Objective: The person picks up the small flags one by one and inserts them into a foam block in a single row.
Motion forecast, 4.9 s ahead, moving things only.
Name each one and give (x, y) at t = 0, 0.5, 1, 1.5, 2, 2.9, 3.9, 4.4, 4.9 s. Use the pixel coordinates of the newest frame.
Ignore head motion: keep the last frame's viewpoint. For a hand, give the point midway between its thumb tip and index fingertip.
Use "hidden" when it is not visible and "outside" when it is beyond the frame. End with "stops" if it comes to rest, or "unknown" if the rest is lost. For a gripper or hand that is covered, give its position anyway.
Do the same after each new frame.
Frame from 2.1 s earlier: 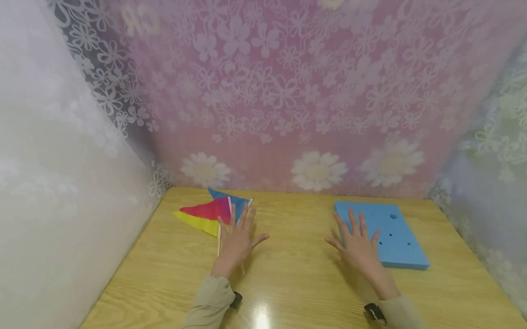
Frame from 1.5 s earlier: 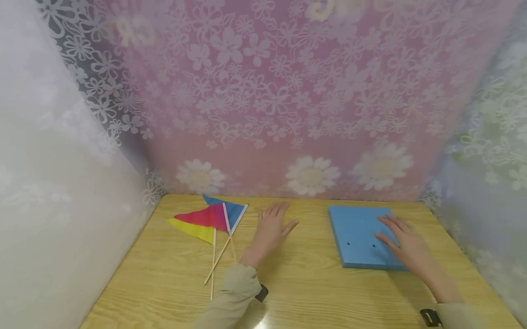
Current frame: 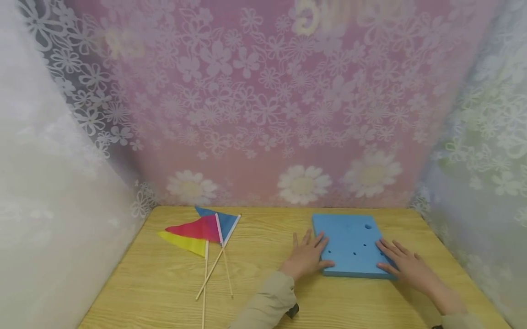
blue foam block: (352, 244) (339, 242) (326, 242) (317, 242) (306, 242) (288, 243) stops
left hand: (336, 249) (323, 248) (309, 247) (300, 247) unknown
right hand: (380, 253) (367, 253) (354, 253) (344, 251) (334, 251) (317, 251) stops

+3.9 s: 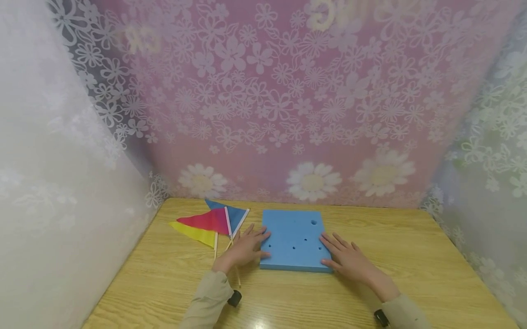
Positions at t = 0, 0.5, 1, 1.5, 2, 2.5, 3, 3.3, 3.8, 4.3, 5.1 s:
small red flag: (213, 220) (213, 220) (212, 221) (215, 215) (223, 208) (240, 183) (268, 164) (288, 157) (311, 165) (318, 179) (321, 190)
left hand: (276, 241) (244, 227) (240, 249) (242, 247) (245, 236) (263, 218) (293, 210) (309, 207) (326, 213) (330, 219) (329, 228)

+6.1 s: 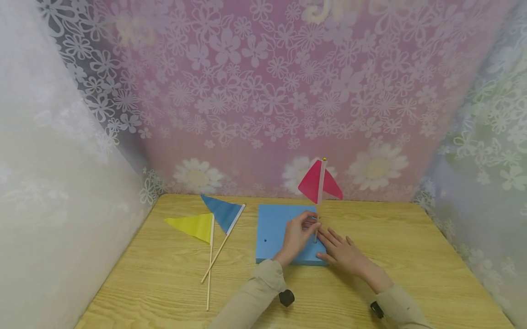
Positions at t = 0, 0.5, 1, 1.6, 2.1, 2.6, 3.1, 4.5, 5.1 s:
small blue flag: (226, 212) (226, 212) (226, 212) (226, 212) (226, 212) (226, 212) (227, 211) (236, 187) (262, 167)
left hand: (325, 220) (325, 217) (323, 217) (314, 211) (272, 199) (239, 216) (232, 238) (245, 213) (275, 196)

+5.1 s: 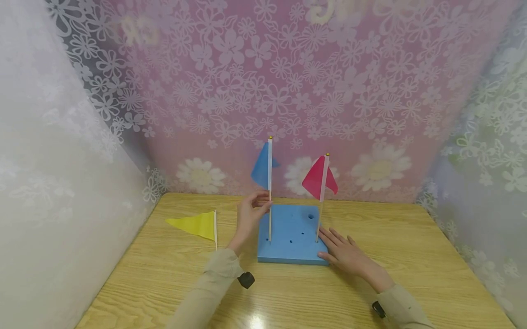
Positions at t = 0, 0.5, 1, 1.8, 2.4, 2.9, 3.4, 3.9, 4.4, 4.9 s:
small blue flag: (263, 167) (282, 170) (285, 174) (289, 183) stops
left hand: (277, 197) (296, 200) (299, 204) (300, 211) (301, 212) (289, 208) (251, 207) (225, 223) (222, 246) (223, 249)

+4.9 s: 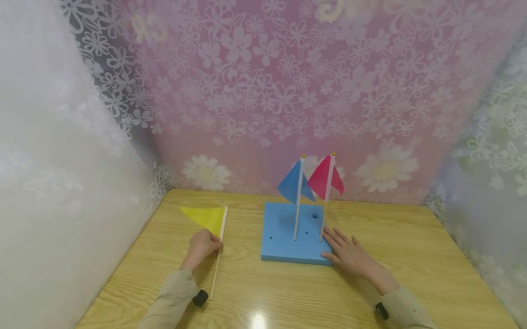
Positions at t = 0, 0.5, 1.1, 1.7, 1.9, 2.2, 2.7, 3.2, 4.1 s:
small yellow flag: (210, 218) (214, 213) (233, 197) (250, 163) (254, 158) (262, 161) (265, 165) (269, 170) (270, 176)
left hand: (228, 246) (229, 238) (239, 217) (259, 195) (266, 191) (273, 192) (276, 196) (278, 200) (280, 205)

